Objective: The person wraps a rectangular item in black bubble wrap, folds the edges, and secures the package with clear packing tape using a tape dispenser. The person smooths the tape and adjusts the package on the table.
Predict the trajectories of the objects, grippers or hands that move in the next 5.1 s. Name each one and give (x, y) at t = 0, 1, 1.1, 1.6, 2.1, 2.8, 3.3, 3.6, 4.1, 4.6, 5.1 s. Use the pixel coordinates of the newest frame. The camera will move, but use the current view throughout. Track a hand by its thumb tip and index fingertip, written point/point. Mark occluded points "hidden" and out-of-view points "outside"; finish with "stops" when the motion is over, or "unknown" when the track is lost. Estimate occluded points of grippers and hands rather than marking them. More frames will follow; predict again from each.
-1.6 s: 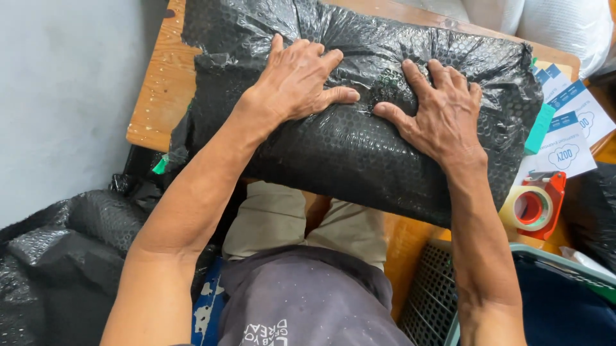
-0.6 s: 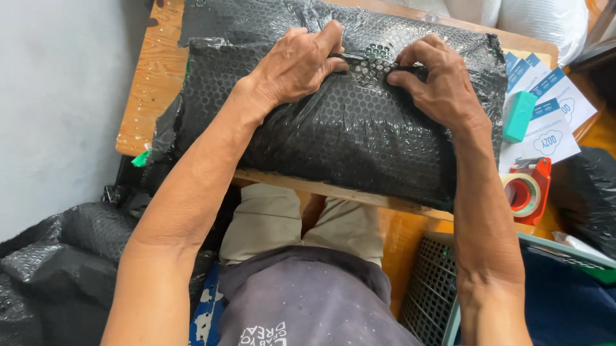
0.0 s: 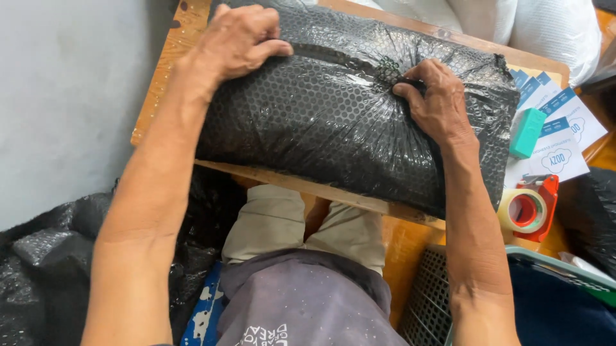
black bubble-wrapped package: (354, 104) (343, 111) (341, 111) (341, 109) (347, 103) (345, 108) (350, 104) (344, 105) stops
red tape dispenser with clear tape roll: (530, 208) (530, 208) (530, 208) (530, 208) (530, 208) (530, 208) (526, 203) (520, 209) (508, 97) (388, 69) (382, 71)
left hand: (292, 52)/(272, 44) (231, 43)/(219, 46) (222, 34)/(205, 54) (177, 134)/(163, 111) (267, 82)/(261, 46) (396, 111)/(401, 75) (408, 78)/(403, 44) (404, 57)/(393, 20) (387, 32)/(373, 11) outside/(362, 11) (361, 34)/(354, 16)
right hand: (397, 86)/(411, 82) (398, 85)/(412, 83) (399, 85)/(412, 82) (400, 84)/(409, 78) (402, 86)/(420, 83) (394, 114)/(422, 85) (532, 181)/(585, 178) (535, 213)/(549, 208) (518, 123)/(611, 60) (407, 77)/(421, 37) (386, 75)/(415, 42)

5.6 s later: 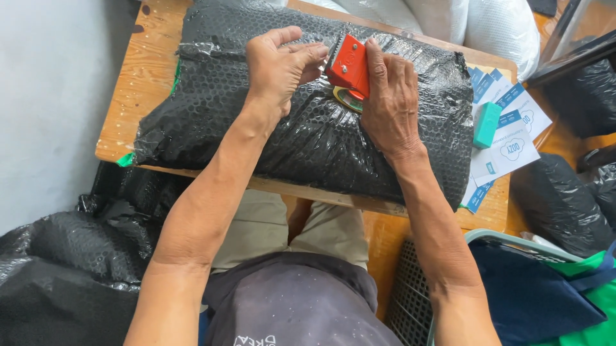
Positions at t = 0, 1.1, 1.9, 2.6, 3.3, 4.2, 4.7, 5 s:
red tape dispenser with clear tape roll: (350, 73) (352, 77) (337, 78) (336, 63) (347, 64) (530, 164) (500, 173) (500, 173)
strip of clear tape: hidden (301, 38) (305, 39) (347, 58) hidden outside (326, 8) (327, 6)
left hand: (328, 47)/(304, 31) (285, 13)/(266, 4) (305, 19)/(293, 33) (371, 69)/(387, 43) (339, 12)/(316, 20) (319, 12)/outside (286, 8)/outside (276, 10)/outside
right hand: (359, 76)/(376, 45) (347, 93)/(375, 44) (329, 92)/(347, 49) (347, 74)/(348, 44) (333, 73)/(357, 27) (526, 154)/(517, 152) (523, 150)/(558, 150) (443, 56)/(449, 45)

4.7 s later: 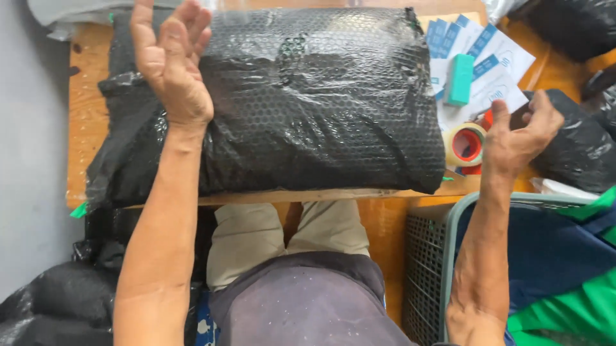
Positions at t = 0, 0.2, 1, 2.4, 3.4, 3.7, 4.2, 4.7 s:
strip of clear tape: (223, 10) (220, 9) (204, 5) (280, 69) (276, 66) (268, 66) (271, 64) (271, 61)
left hand: (173, 25)/outside (162, 30)/outside (223, 35)/outside (258, 65)/(252, 74) (253, 63)/(254, 73) (252, 63)/(251, 76) (254, 65)/(254, 71) (253, 65)/(245, 62)
right hand: (492, 102)/(530, 95) (359, 31)/(365, 16) outside (275, 56)/(288, 50) (273, 45)/(284, 43) (262, 50)/(279, 52) (260, 61)/(277, 50) (264, 73)/(280, 34)

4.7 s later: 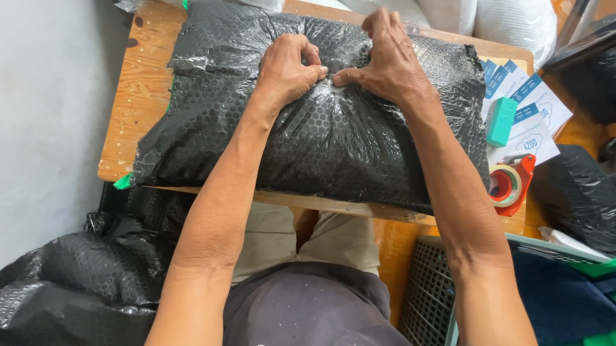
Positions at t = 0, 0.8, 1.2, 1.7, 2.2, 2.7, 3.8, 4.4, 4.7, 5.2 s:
black bubble-wrapped package: (316, 108) (316, 112) (313, 115) (317, 110) (316, 110) (316, 113) (328, 114) (331, 146) (331, 150) (323, 124)
strip of clear tape: (345, 71) (336, 102) (332, 118) stops
left hand: (325, 72)/(318, 67) (320, 71)/(318, 73) (326, 73)/(317, 76) (335, 90)/(315, 69) (345, 102)/(316, 65) (330, 86)/(339, 66) (241, 29)/(234, 33) (251, 191)/(230, 154) (336, 241)/(300, 203) (319, 123)/(318, 85)
right hand: (335, 82)/(360, 47) (309, 100)/(331, 39) (322, 137)/(352, 93) (344, 75)/(376, 51) (321, 74)/(364, 44) (334, 58)/(361, 47) (384, 205)/(427, 176) (363, 104)/(385, 70) (357, 92)/(368, 54) (320, 126)/(322, 102)

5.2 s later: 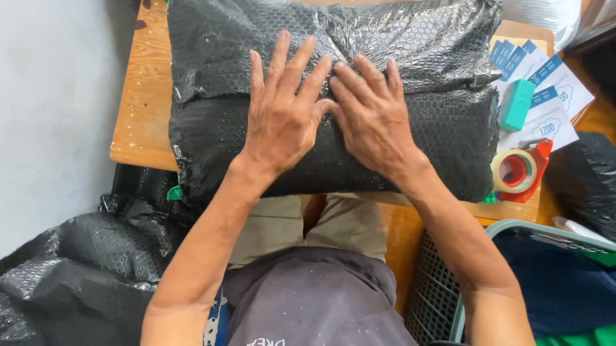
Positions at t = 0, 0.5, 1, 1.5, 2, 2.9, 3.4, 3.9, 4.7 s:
black bubble-wrapped package: (332, 98) (332, 101) (329, 104) (325, 101) (326, 99) (326, 96) (314, 97) (318, 90) (324, 103)
small scrap of black wrap: hidden hidden hidden hidden hidden hidden (501, 13) (522, 18) (457, 157)
left hand: (327, 101)/(327, 60) (323, 109)/(328, 76) (317, 90)/(308, 52) (349, 140)/(332, 77) (345, 178)/(332, 89) (434, 162)/(456, 100) (430, 161)/(453, 99) (429, 160)/(450, 100) (445, 159)/(452, 150)
right hand: (329, 104)/(330, 79) (328, 106)/(355, 71) (355, 73)/(370, 69) (343, 142)/(364, 75) (515, 107)/(517, 102) (537, 23)/(533, 30) (499, 13)/(499, 14) (543, 5)/outside (479, 147)/(472, 151)

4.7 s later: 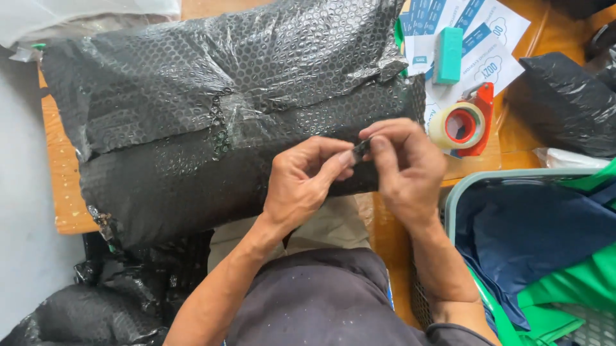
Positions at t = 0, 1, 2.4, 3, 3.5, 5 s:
black bubble-wrapped package: (236, 117) (236, 117) (274, 117) (271, 114) (278, 109) (231, 106)
left hand: (351, 156)/(355, 144) (344, 244)/(342, 237) (41, 143)/(50, 140) (77, 150)/(57, 144) (84, 152)/(77, 142) (119, 132)/(49, 100)
right hand: (377, 135)/(374, 140) (346, 247)/(351, 250) (379, 212)/(376, 206) (387, 201)/(398, 229) (396, 206)/(389, 228) (334, 178)/(350, 153)

